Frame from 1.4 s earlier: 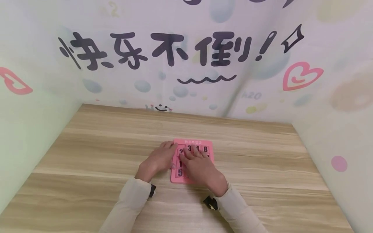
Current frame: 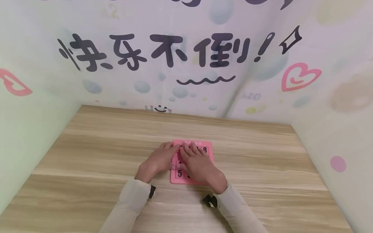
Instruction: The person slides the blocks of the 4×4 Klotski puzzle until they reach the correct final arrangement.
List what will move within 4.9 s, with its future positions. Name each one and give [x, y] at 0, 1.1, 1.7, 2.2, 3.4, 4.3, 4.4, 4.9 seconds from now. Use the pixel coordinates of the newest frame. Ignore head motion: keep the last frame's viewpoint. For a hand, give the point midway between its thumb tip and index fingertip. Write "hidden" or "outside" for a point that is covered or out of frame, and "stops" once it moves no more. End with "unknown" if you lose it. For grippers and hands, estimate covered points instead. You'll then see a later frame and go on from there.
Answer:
pink number 1 tile: [180, 164] [180, 164] [180, 159] stops
pink number 5 tile: [180, 174] [180, 174] [180, 174] [180, 174] [179, 173] [180, 168] [180, 167] [180, 164]
right hand: [178, 158] [179, 173] [178, 170] [179, 167] [179, 184] [178, 178] [177, 177] [178, 172]

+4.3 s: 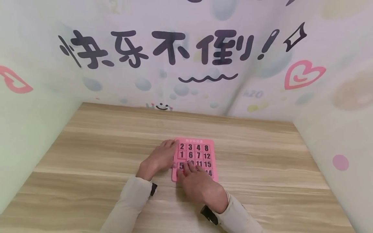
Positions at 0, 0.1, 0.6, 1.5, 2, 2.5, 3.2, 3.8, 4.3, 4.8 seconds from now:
pink number 9 tile: hidden hidden hidden [190, 172] [190, 172] [187, 172] [183, 172] stops
right hand: [179, 177] [179, 176] [179, 171] [190, 181] [190, 182] [186, 182] [181, 183] [180, 181] [206, 176] [202, 181]

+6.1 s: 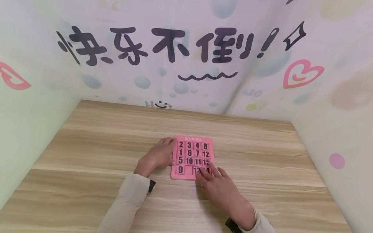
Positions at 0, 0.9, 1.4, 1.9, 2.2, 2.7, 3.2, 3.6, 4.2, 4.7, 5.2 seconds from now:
pink number 13 tile: [197, 170] [191, 171] stops
pink number 14 tile: [207, 171] hidden hidden [206, 171] [206, 171] [205, 171] [204, 170] [201, 171] stops
right hand: [198, 180] [192, 179] [190, 179] [204, 180] [207, 183] [207, 184] [204, 184] [201, 183] [200, 176] [207, 165] [206, 169]

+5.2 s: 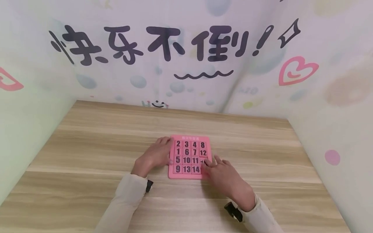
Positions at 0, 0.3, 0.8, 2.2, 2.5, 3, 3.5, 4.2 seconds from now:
pink number 15 tile: [204, 162] [204, 165] [205, 169] stops
pink number 12 tile: [203, 153] [203, 153] [203, 153] [204, 153] [203, 154] [203, 157] [204, 160] [204, 161]
right hand: [204, 167] [202, 171] [202, 174] [200, 159] [200, 158] [201, 162] [201, 165] [202, 166]

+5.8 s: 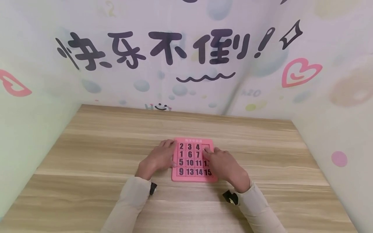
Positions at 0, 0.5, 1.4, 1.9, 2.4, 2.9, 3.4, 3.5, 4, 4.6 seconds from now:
pink number 4 tile: [198, 147] [198, 147] [198, 147] [200, 147] [202, 147] [204, 147] [205, 147] [205, 147] hidden hidden
right hand: [205, 155] [206, 157] [197, 151] [195, 152] [197, 151] [198, 152] [200, 152] [201, 152] [192, 151] [185, 155]

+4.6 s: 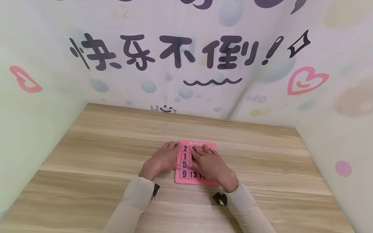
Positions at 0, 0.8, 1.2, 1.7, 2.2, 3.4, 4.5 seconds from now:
pink number 2 tile: [185, 149] [185, 149] [185, 149] [185, 149] [185, 148] [193, 149] [193, 150]
right hand: [189, 157] [193, 156] [197, 155] [194, 152] [181, 155] [188, 156] [181, 164]

